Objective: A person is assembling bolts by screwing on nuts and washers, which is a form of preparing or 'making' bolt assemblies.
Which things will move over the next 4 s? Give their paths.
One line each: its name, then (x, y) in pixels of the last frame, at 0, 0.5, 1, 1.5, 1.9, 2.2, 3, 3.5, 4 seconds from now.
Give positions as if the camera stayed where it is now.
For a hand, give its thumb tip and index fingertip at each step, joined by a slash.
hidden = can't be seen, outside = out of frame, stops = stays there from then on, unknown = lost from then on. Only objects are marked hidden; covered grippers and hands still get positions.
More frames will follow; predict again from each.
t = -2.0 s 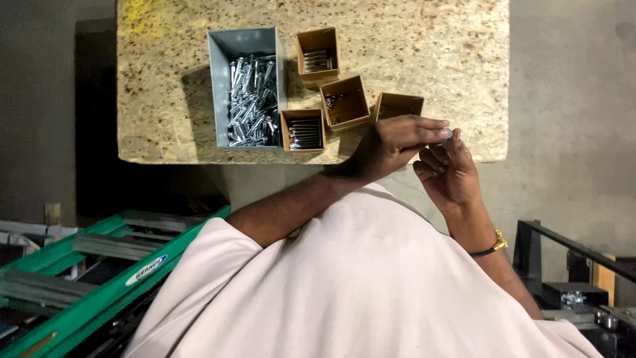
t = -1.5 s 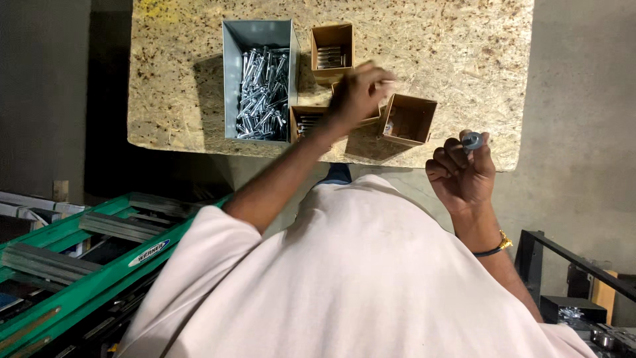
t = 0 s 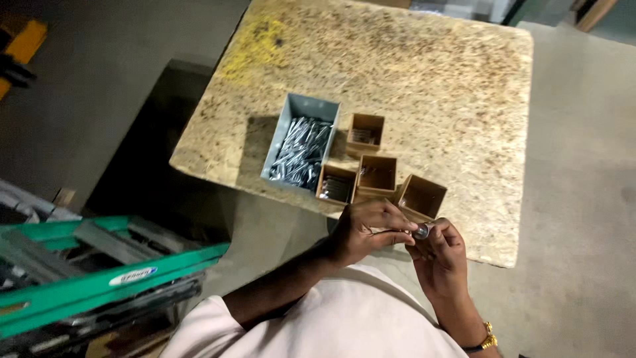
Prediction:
silver sleeve anchor bolt with washer: (421, 232) (385, 241) (320, 236) (293, 227) (317, 236) (325, 232) (372, 251) (351, 228) (305, 165)
left hand: (411, 241)/(415, 228) (370, 249)/(370, 229) (296, 226)/(298, 215) (262, 240)/(266, 226) (270, 193)/(268, 171) (307, 238)/(304, 232) (354, 265)/(358, 253) (341, 233)/(343, 226) (302, 168)/(309, 164)
right hand: (436, 229)/(434, 243) (397, 241)/(398, 246) (316, 236)/(334, 231) (317, 225)/(314, 227) (327, 228)/(322, 241) (344, 231)/(344, 239) (384, 241)/(381, 248) (365, 225)/(363, 236) (352, 163)/(359, 165)

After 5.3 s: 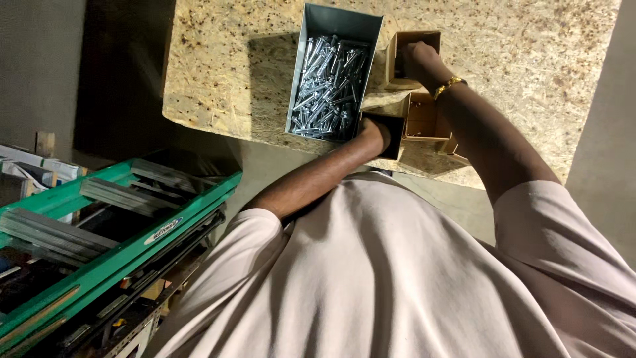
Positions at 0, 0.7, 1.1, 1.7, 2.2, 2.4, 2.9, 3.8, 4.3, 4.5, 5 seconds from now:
slotted silver anchor sleeve: hidden (450, 99) (457, 136) (483, 159) (449, 167) (475, 175) (530, 223) (502, 230) (511, 224) (511, 216) (499, 202)
silver threaded bolt: hidden hidden (421, 119) (438, 151) hidden hidden hidden hidden hidden hidden hidden
left hand: (393, 133)/(389, 135) (369, 148)/(375, 147) (406, 125)/(416, 114) (424, 150)/(433, 143) (451, 201)/(462, 173) (474, 205)/(472, 173) (474, 157)/(474, 157) (464, 152)/(460, 156) (506, 177)/(505, 167) (525, 200)/(530, 203) (506, 197)/(510, 196)
right hand: (409, 61)/(412, 66) (449, 104)/(453, 103) (467, 142)/(452, 133) (465, 161)/(470, 143) (463, 158)/(446, 159) (504, 159)/(460, 159) (554, 220)/(516, 220) (500, 219)/(505, 223) (514, 218)/(517, 216) (516, 210)/(519, 210) (516, 195)/(507, 193)

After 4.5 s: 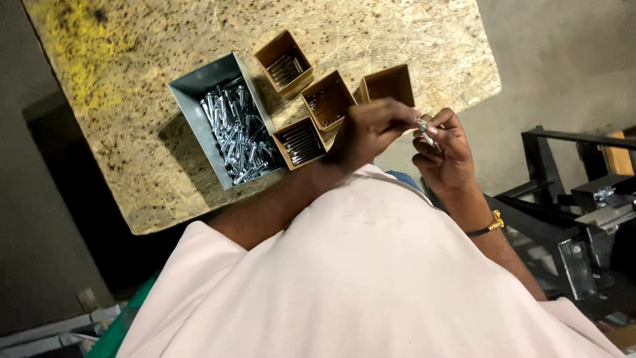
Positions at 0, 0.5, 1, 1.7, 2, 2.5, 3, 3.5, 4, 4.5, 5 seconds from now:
slotted silver anchor sleeve: (429, 137) (399, 137) (402, 130) (412, 144) (358, 156) (279, 191) (290, 221) (352, 268) (372, 283) (349, 258) (338, 251)
left hand: (414, 122)/(417, 123) (384, 136)/(383, 134) (328, 91)/(321, 104) (341, 113)/(340, 110) (338, 181)/(341, 174) (259, 210)/(255, 204) (280, 235)/(274, 225) (354, 304)/(344, 290) (365, 317)/(352, 296) (339, 282)/(331, 272) (316, 281)/(311, 278)
right hand: (429, 130)/(432, 128) (405, 123)/(401, 125) (401, 126)/(412, 122) (412, 142)/(423, 130) (357, 160)/(369, 142) (291, 180)/(293, 171) (296, 216)/(307, 200) (353, 242)/(363, 232) (370, 261)/(383, 257) (354, 251)/(354, 235) (346, 242)/(343, 237)

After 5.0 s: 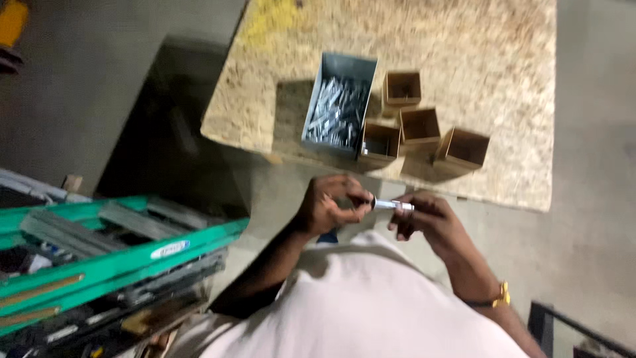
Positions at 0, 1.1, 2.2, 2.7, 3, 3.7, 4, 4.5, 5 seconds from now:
slotted silver anchor sleeve: hidden hidden hidden hidden hidden (410, 87) (425, 100) (470, 149) (532, 191)
left hand: (367, 207)/(368, 200) (330, 127)/(329, 118) (402, 97)/(401, 99) (404, 97)/(406, 98) (407, 92)/(410, 92) (398, 80)/(395, 72) (413, 96)/(408, 86) (476, 149)/(481, 131) (457, 157)/(457, 159)
right hand: (395, 210)/(391, 210) (386, 162)/(382, 147) (363, 151)/(356, 146) (370, 149)/(365, 150) (395, 145)/(387, 137) (463, 147)/(463, 145) (471, 146)/(472, 145) (486, 152)/(459, 147) (542, 184)/(524, 207)

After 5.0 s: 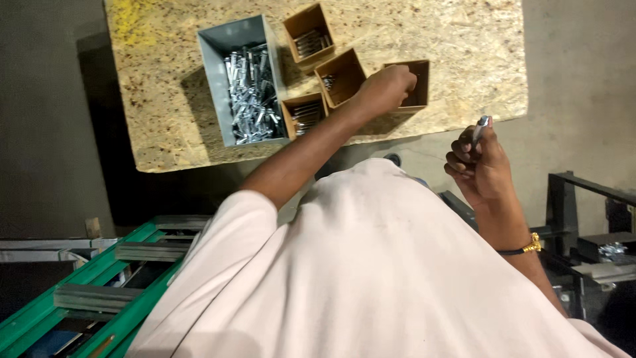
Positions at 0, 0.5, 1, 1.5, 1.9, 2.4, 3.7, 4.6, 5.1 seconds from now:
slotted silver anchor sleeve: (479, 131) (511, 128) (507, 111) (443, 106) (411, 104) (409, 106) (469, 116) (341, 173) (290, 215)
silver flat washer: hidden hidden hidden (447, 88) (393, 88) (410, 101) (469, 106) (358, 154) (312, 195)
left hand: (403, 91)/(404, 94) (407, 86)/(407, 91) (410, 91)/(411, 91) (441, 101)/(447, 92) (383, 100)/(390, 88) (372, 113)/(374, 97) (355, 77)/(357, 72) (320, 210)/(303, 206) (269, 253)/(248, 241)
right hand: (488, 120)/(474, 152) (520, 120)/(501, 147) (518, 105)/(493, 137) (448, 101)/(441, 135) (417, 101)/(408, 134) (413, 112)/(399, 138) (477, 116)/(465, 139) (362, 165)/(366, 183) (318, 206)/(328, 217)

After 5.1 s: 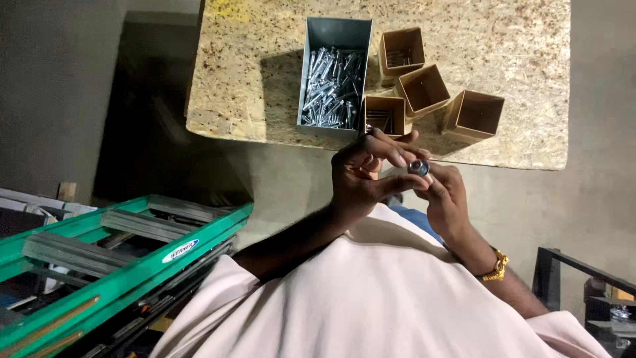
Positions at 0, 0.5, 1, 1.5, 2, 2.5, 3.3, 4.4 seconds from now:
slotted silver anchor sleeve: (418, 169) (412, 180) (411, 168) (401, 156) (391, 148) (387, 154) hidden hidden
silver flat washer: (418, 167) (412, 179) (413, 168) (390, 146) (377, 139) (375, 144) hidden hidden
left hand: (424, 184)/(406, 168) (388, 171)/(387, 118) (388, 185)/(389, 131) (396, 156)/(375, 125) (373, 139)/(350, 122) (368, 144)/(345, 127) (353, 102)/(347, 97) (375, 125)/(375, 131)
right hand: (427, 177)/(425, 193) (416, 179)/(400, 191) (415, 173)/(398, 179) (405, 167)/(403, 153) (401, 162)/(395, 154) (407, 147)/(395, 179) (448, 152)/(433, 163) (400, 64)/(399, 58)

